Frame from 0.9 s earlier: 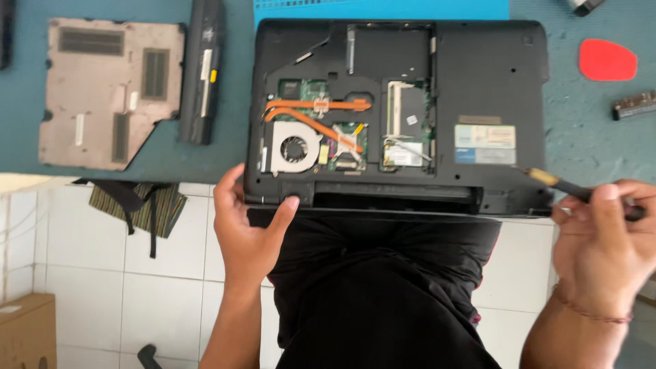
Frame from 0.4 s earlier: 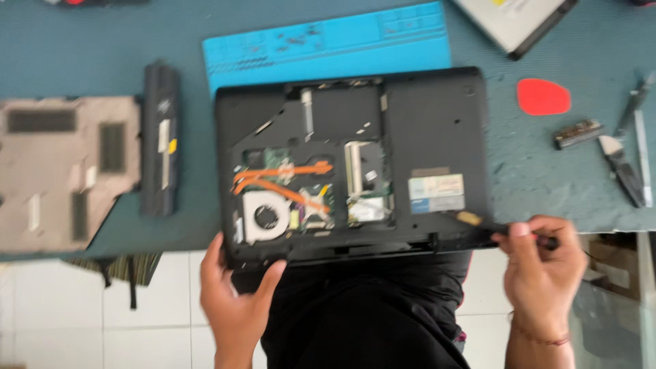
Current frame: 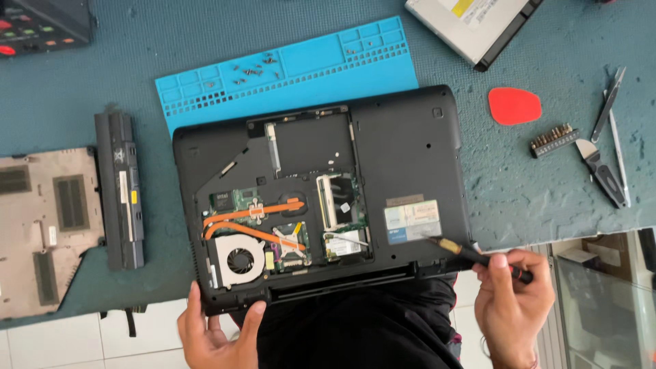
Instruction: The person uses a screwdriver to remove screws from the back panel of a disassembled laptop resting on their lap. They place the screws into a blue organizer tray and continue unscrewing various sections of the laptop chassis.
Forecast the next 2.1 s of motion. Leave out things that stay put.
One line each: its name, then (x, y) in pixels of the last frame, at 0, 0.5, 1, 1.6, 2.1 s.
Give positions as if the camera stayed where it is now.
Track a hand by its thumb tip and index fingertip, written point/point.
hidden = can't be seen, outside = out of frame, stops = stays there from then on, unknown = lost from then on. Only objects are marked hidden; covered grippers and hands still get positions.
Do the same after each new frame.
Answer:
black screwdriver with yellow collar: (482, 258) (479, 262) (558, 257) (530, 249) hidden
left hand: (258, 305)/(195, 288) (258, 307)/(194, 286) (267, 300)/(203, 285) (464, 271)/(480, 252) (460, 271)/(479, 252)
right hand: (500, 254)/(503, 262) (500, 257)/(505, 266) (558, 245)/(584, 254) (518, 235)/(544, 245) (510, 256)/(544, 269)

